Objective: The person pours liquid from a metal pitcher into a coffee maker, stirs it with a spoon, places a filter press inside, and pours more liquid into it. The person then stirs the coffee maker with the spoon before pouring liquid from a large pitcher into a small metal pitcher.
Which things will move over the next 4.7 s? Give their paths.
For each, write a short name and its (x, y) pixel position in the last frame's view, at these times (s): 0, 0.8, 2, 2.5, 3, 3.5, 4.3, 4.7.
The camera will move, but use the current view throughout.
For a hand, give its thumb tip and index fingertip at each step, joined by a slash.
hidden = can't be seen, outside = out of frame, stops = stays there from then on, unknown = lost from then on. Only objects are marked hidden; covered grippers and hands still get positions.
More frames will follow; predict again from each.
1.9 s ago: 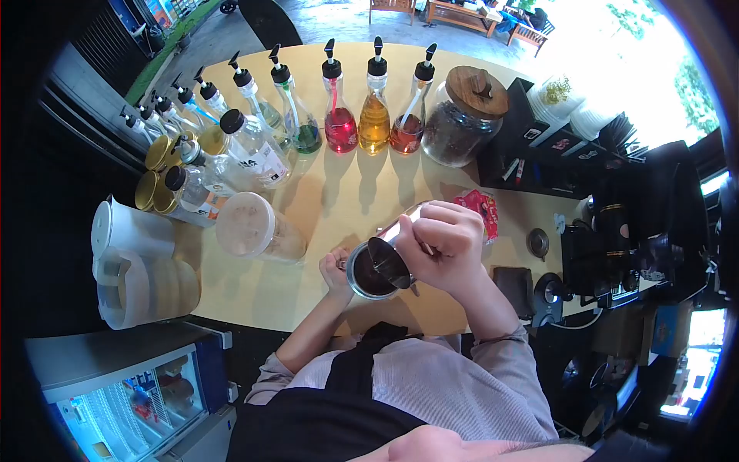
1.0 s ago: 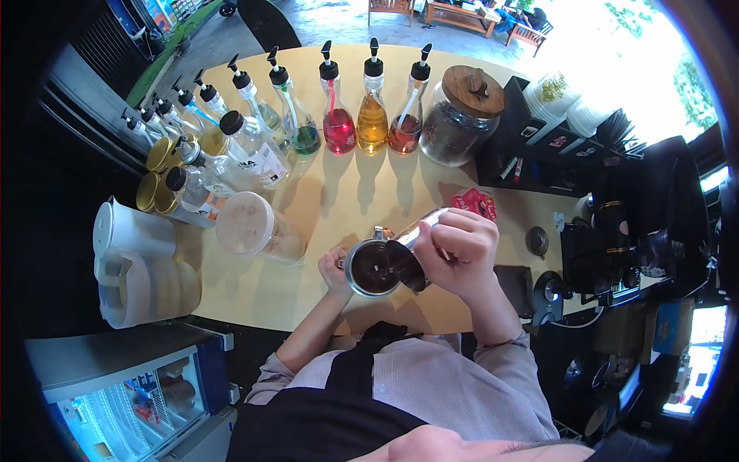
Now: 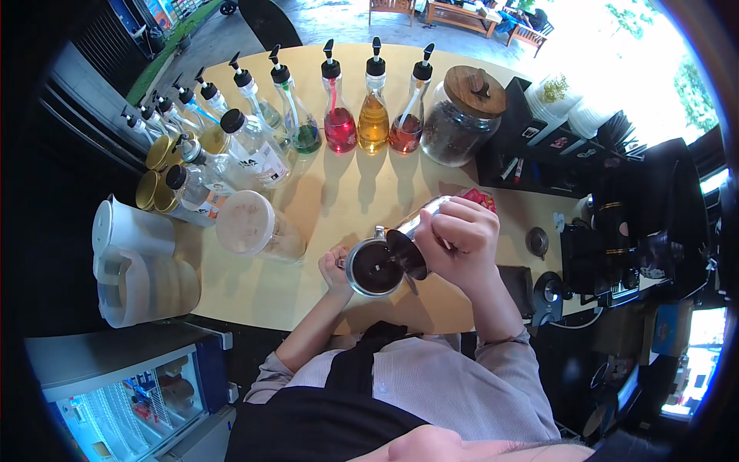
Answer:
small stainless steel pitcher: (416, 237) (413, 233) (433, 243) stops
metal spoon: (411, 284) (411, 284) (411, 284) (405, 271) (439, 274) (399, 298) (396, 275) (385, 281)
right hand: (423, 213)/(445, 239) (420, 210)/(440, 234) (466, 248)/(467, 252) (402, 273)/(407, 261) (452, 273)/(455, 269) (427, 281)/(434, 276) (415, 278)/(421, 274) (413, 286)/(414, 281)

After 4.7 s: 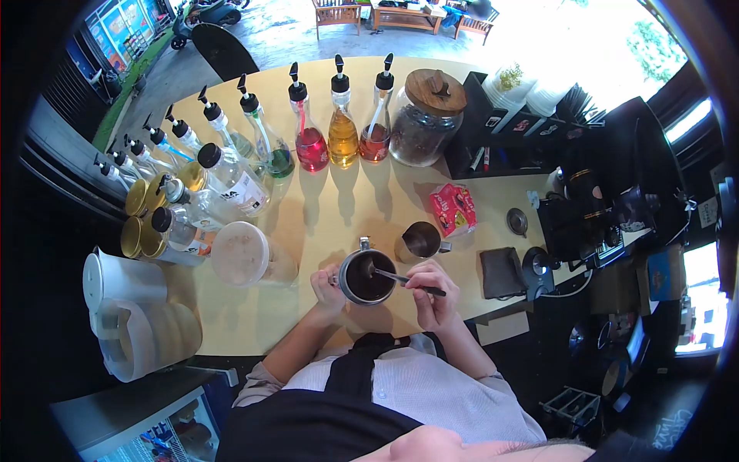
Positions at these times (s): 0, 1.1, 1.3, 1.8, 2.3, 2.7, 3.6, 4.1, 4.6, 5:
metal spoon: (398, 278) (392, 290) (397, 293) (392, 292) (397, 295) (392, 293) (396, 297) (388, 289) (400, 274) (397, 273)
right hand: (413, 284)/(412, 279) (417, 294)/(408, 292) (420, 296)/(410, 294) (419, 296)/(408, 294) (417, 293)/(409, 293) (415, 295)/(407, 293) (416, 300)/(408, 297) (403, 289)/(403, 284) (414, 278)/(419, 272) (421, 278)/(414, 271)

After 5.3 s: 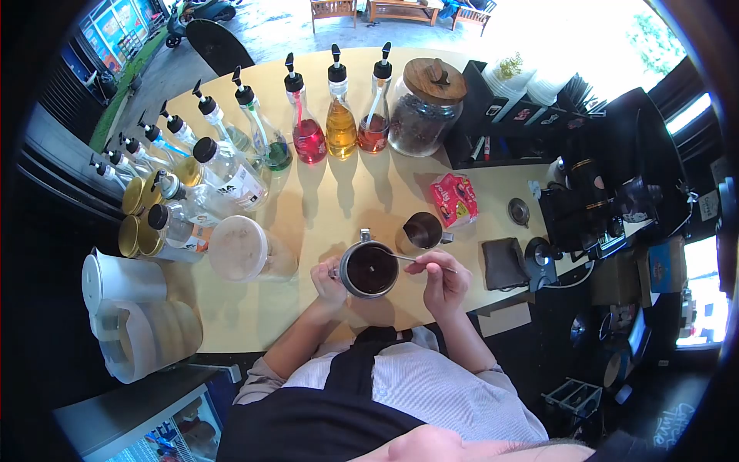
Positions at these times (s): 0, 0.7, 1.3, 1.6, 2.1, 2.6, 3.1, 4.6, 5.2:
metal spoon: (408, 259) (400, 269) (390, 252) (394, 255) (400, 261) (405, 264) (394, 272) (399, 261) (396, 268)
left hand: (321, 258)/(332, 276) (321, 258)/(330, 276) (318, 260)/(337, 272) (320, 255)/(332, 273) (321, 257)/(331, 275) (318, 258)/(340, 268) (320, 256)/(329, 273) (310, 245)/(332, 249) (308, 248)/(331, 244)
right hand: (429, 260)/(420, 255) (423, 274)/(414, 265) (394, 227)/(393, 235) (354, 253)/(361, 245) (415, 268)/(413, 263) (424, 275)/(420, 270) (413, 283)/(412, 278) (420, 276)/(420, 267) (420, 281)/(418, 272)

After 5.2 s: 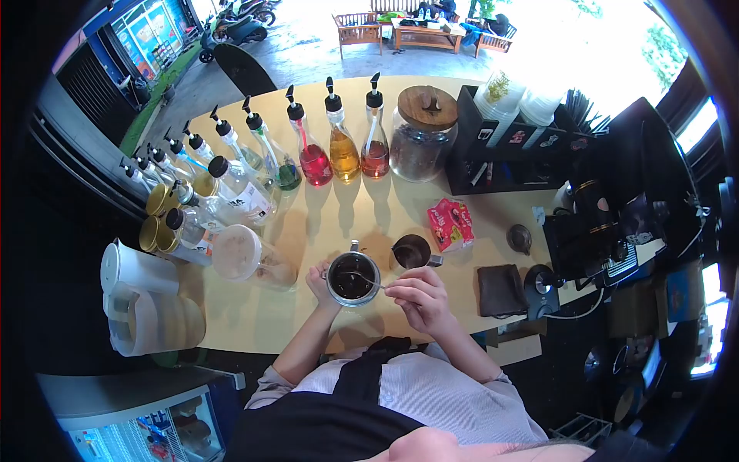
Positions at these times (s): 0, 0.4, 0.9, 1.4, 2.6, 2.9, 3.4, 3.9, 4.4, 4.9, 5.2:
metal spoon: (376, 284) (376, 282) (403, 265) (388, 282) (380, 289) stops
left hand: (308, 263)/(331, 262) (311, 262)/(326, 273) (313, 259)/(330, 270) (313, 264)/(333, 271) (311, 265)/(335, 271) (312, 270)/(331, 282) (312, 270)/(332, 282) (315, 273)/(325, 280) (312, 270)/(332, 280) stops
right hand: (392, 296)/(389, 286) (391, 293)/(390, 284) (428, 282)/(423, 276) (397, 301)/(395, 290) (348, 299)/(368, 250) (347, 298)/(366, 252) (346, 299)/(365, 252) (346, 300)/(365, 251) (345, 300)/(365, 251) (346, 300)/(367, 250) (390, 287)/(429, 252)

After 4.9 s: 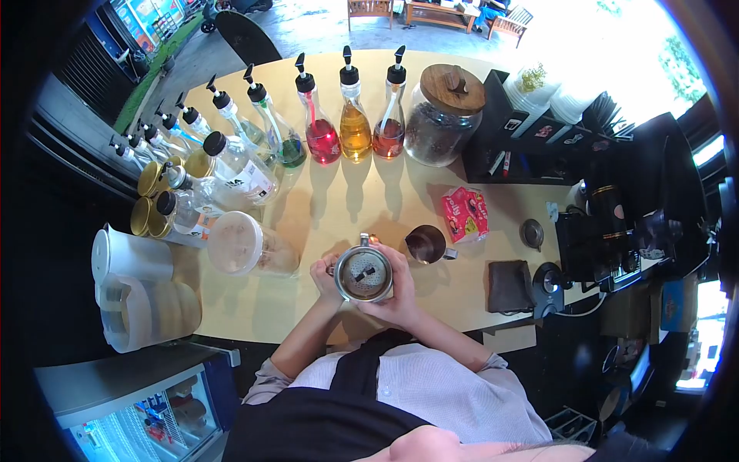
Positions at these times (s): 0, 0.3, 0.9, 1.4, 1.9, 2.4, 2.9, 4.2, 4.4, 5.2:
small stainless steel pitcher: (424, 245) (424, 245) (424, 245) (422, 229) (399, 233) (382, 225) (379, 224) (371, 234) (376, 233) (397, 230)
right hand: (355, 296)/(383, 244) (406, 287)/(452, 253) (443, 245)/(444, 258) (450, 221)/(458, 234) (418, 220)/(445, 234) (395, 221)/(420, 233) (390, 224)/(414, 234) (379, 236)/(405, 247) (386, 236)/(410, 247) (406, 232)/(428, 243)

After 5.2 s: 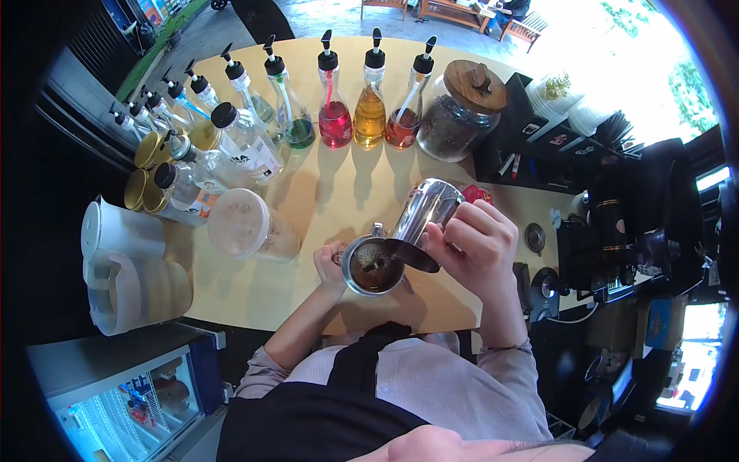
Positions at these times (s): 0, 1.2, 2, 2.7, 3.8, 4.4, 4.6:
right hand: (432, 225)/(454, 239) (441, 221)/(462, 237) (440, 221)/(460, 236) (439, 220)/(460, 235) (420, 222)/(445, 236) (427, 242)/(452, 255) (435, 242)/(459, 257)

